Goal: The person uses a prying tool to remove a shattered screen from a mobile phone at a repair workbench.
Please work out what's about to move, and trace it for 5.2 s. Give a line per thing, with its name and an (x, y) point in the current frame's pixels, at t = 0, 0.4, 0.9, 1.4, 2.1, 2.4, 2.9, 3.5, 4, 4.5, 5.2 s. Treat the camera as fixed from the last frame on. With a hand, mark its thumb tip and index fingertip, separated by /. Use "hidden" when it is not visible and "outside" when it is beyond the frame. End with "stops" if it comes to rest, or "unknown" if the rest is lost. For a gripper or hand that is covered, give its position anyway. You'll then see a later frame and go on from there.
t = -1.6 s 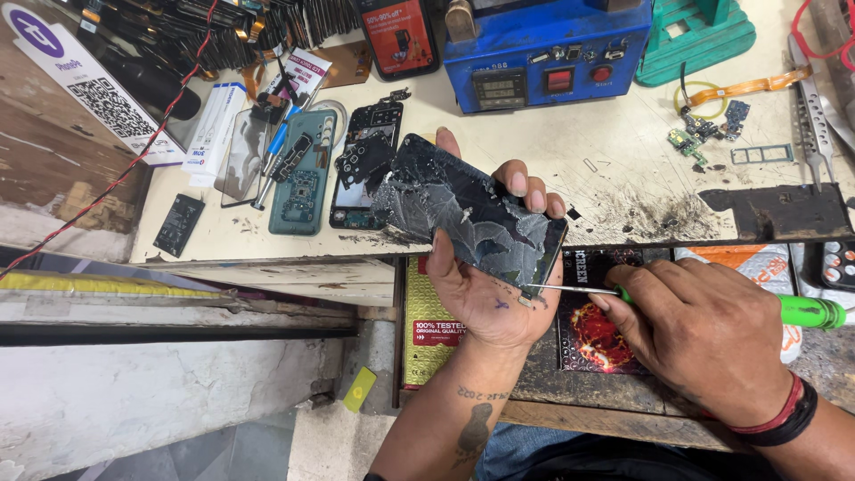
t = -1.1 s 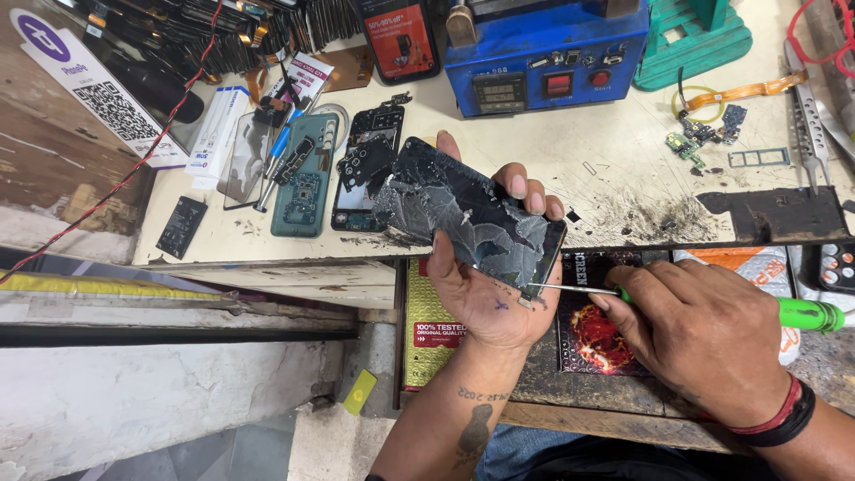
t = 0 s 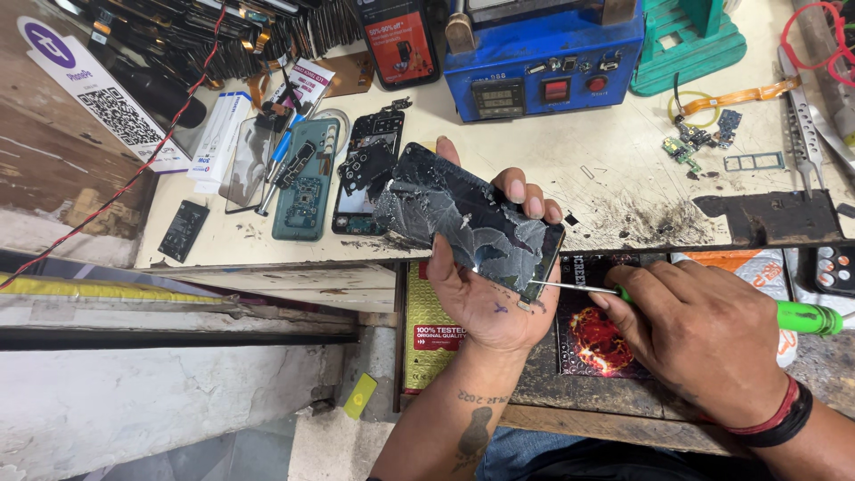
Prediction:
shattered phone screen: (469, 220) (470, 221) (473, 223) (471, 223) (471, 227) (472, 226) (472, 224) (472, 225) (578, 253) (669, 272) (607, 249)
green-handled prying tool: (625, 294) (625, 290) (628, 289) (626, 292) (633, 285) (634, 283) (635, 279) (637, 279) (843, 189) (679, 197) (602, 181)
left hand: (430, 236)/(450, 143) (432, 236)/(450, 143) (431, 236)/(456, 148) (429, 241)/(454, 149) (427, 242)/(452, 147) (428, 244)/(451, 146) (427, 241)/(453, 143) (425, 241)/(454, 143) (558, 284)/(656, 230) (659, 304)/(728, 282) (596, 287)/(667, 213)
right hand: (600, 304)/(619, 286) (601, 299)/(627, 284) (602, 296)/(628, 279) (599, 302)/(624, 285) (603, 289)/(626, 273) (604, 288)/(628, 274) (606, 284)/(630, 272) (606, 284)/(630, 270) (827, 178)/(816, 167) (717, 152)/(678, 177) (745, 293)/(717, 227)

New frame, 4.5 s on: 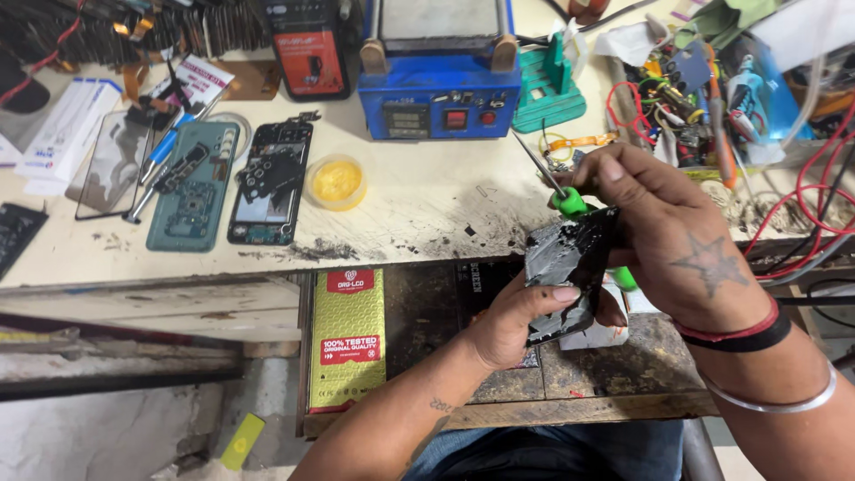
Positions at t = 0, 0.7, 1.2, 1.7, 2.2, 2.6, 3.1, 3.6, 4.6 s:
shattered phone screen: (566, 267) (523, 249) (528, 247) (534, 237) (542, 244) (499, 250) (420, 205) (412, 213) (416, 218)
green-handled prying tool: (572, 206) (512, 191) (512, 191) (512, 191) (512, 191) (558, 168) (561, 265) (543, 290) (540, 292)
left hand: (564, 293)/(605, 273) (521, 280)/(564, 219) (519, 282)/(551, 217) (525, 278)/(558, 227) (539, 286)/(564, 242) (501, 263)/(542, 237) (342, 206)/(439, 142) (334, 226)/(418, 142) (338, 227)/(415, 139)
right hand: (607, 167)/(576, 187) (643, 271)/(610, 225) (642, 283)/(617, 238) unknown

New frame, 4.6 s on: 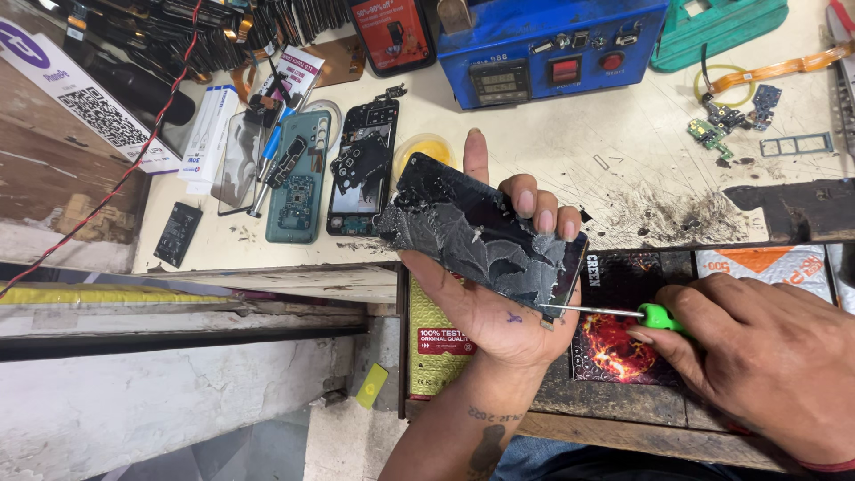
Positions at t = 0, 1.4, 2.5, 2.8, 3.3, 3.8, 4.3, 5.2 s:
green-handled prying tool: (659, 318) (661, 317) (665, 314) (666, 311) (669, 307) (669, 305) (672, 300) (679, 297)
right hand: (627, 333)/(671, 304) (629, 333)/(670, 299) (631, 331)/(674, 297) (632, 328)/(676, 297) (633, 320)/(682, 296) (637, 315)/(686, 298) (645, 313)/(687, 295) (642, 307)/(698, 296)

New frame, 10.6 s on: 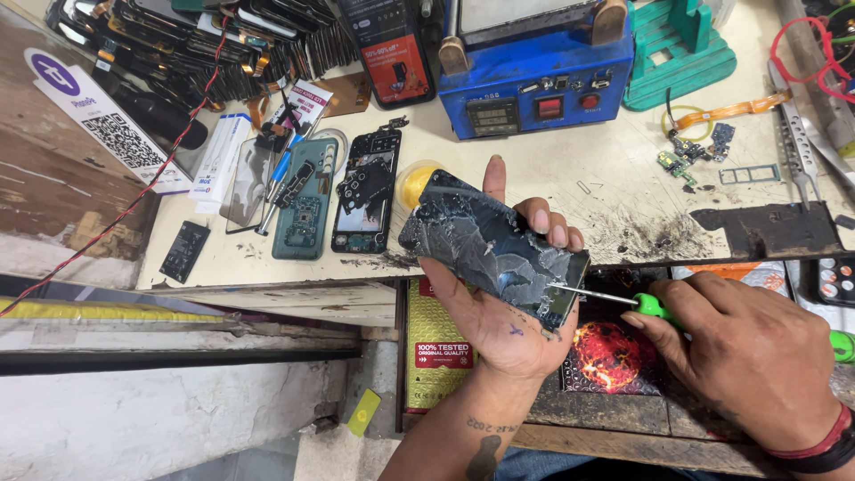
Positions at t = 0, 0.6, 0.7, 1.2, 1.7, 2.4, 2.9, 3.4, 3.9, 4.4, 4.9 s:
shattered phone screen: (494, 249) (498, 249) (498, 251) (500, 250) (501, 250) (507, 250) (511, 252) (531, 252) stops
green-handled prying tool: (651, 306) (660, 300) (658, 301) (661, 297) (666, 293) (665, 291) (676, 286) (689, 279) (677, 291) (682, 286) (689, 279)
left hand: (412, 251)/(504, 161) (414, 259)/(507, 162) (415, 262)/(508, 161) (417, 263)/(510, 163) (418, 260)/(512, 161) (424, 256)/(521, 164) (425, 260)/(524, 165) (444, 250)/(552, 170) (444, 256)/(555, 169) (451, 252)/(560, 170) (452, 254)/(562, 177)
right hand: (624, 319)/(668, 302) (637, 310)/(677, 294) (637, 311)/(676, 293) (638, 308)/(679, 292) (642, 305)/(680, 284) (643, 306)/(679, 285) (654, 299)/(688, 282) (659, 287)/(705, 279) (651, 302)/(687, 284) (654, 298)/(695, 281) (661, 289)/(704, 282)

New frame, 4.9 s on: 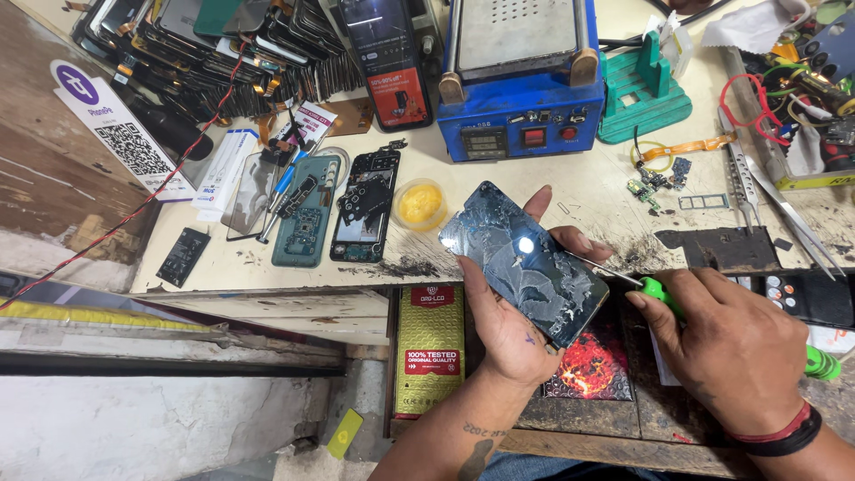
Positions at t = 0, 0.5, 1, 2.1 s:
shattered phone screen: (524, 262) (524, 264) (521, 262) (540, 268)
left hand: (452, 259)/(548, 198) (454, 260)/(549, 198) (454, 259)/(548, 196) (478, 258)/(577, 209)

